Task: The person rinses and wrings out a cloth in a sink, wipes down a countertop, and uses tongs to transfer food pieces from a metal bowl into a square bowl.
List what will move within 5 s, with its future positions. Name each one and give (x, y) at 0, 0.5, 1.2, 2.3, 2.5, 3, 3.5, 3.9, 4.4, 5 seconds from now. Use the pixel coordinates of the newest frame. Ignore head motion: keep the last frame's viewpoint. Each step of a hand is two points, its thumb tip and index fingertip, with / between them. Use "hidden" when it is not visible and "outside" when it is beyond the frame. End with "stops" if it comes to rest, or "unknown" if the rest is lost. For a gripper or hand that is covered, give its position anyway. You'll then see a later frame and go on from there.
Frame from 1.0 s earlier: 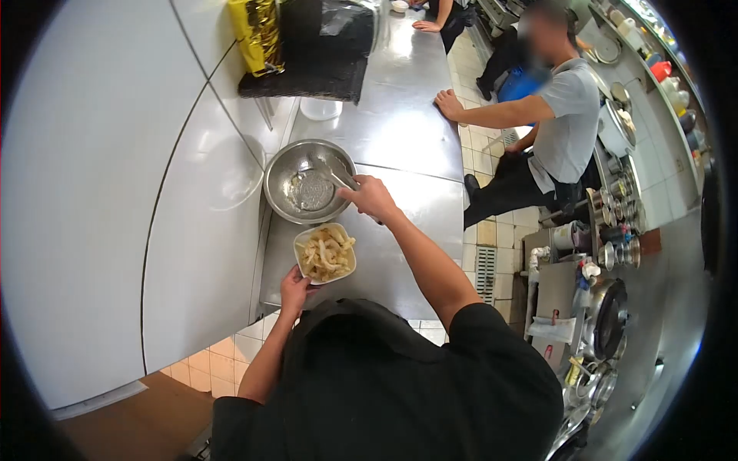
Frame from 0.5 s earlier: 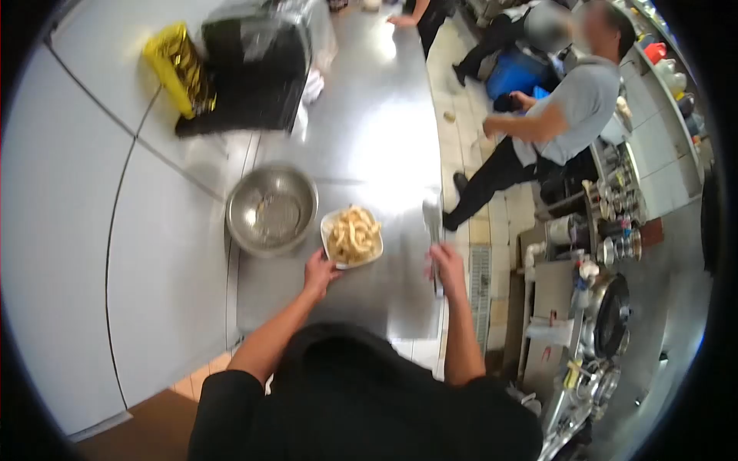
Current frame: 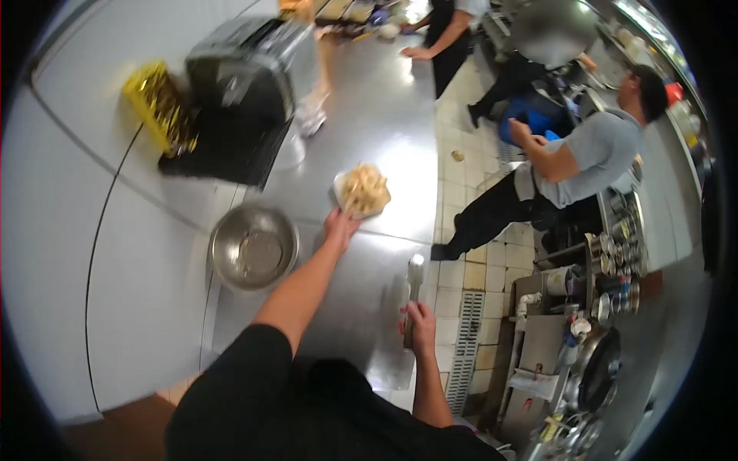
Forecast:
white square bowl of fried food: (362, 191) (359, 144) (359, 144) hidden hidden hidden hidden hidden hidden hidden
metal tongs: (412, 300) (330, 289) (261, 288) hidden hidden hidden hidden hidden hidden hidden
left hand: (353, 211)/(347, 205) (294, 334)/(297, 322) (248, 436)/(246, 432) outside outside outside outside outside unknown
right hand: (411, 306)/(408, 306) (328, 310)/(331, 284) (254, 295)/(263, 278) (143, 403)/(147, 394) (151, 442)/(154, 435) (159, 455)/(160, 452) outside outside outside outside

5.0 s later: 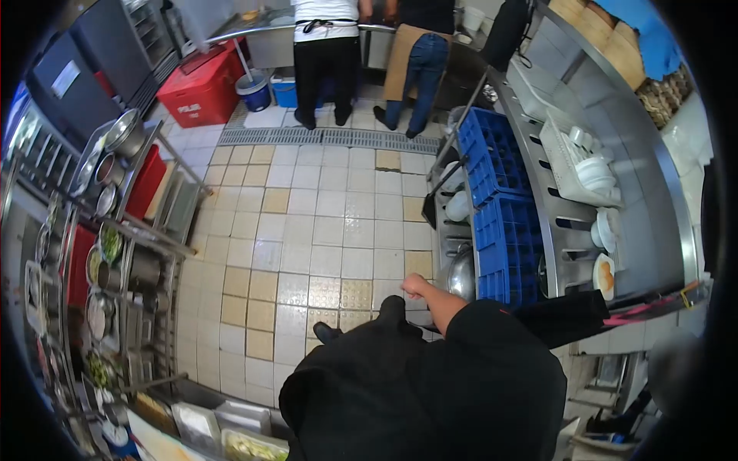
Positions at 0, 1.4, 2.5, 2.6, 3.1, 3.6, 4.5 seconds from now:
left hand: (299, 385)/(299, 386) (193, 181)/(192, 184) (172, 111)/(172, 116) (167, 113)/(168, 117) (136, 136)/(138, 137) (121, 120)/(122, 121) (158, 66)/(158, 68)
right hand: (401, 288)/(405, 293) (286, 147)/(292, 151) (201, 82)/(205, 83) (210, 80)/(215, 80) (170, 82)/(173, 82) (166, 82)/(166, 83) (165, 64)/(165, 67)

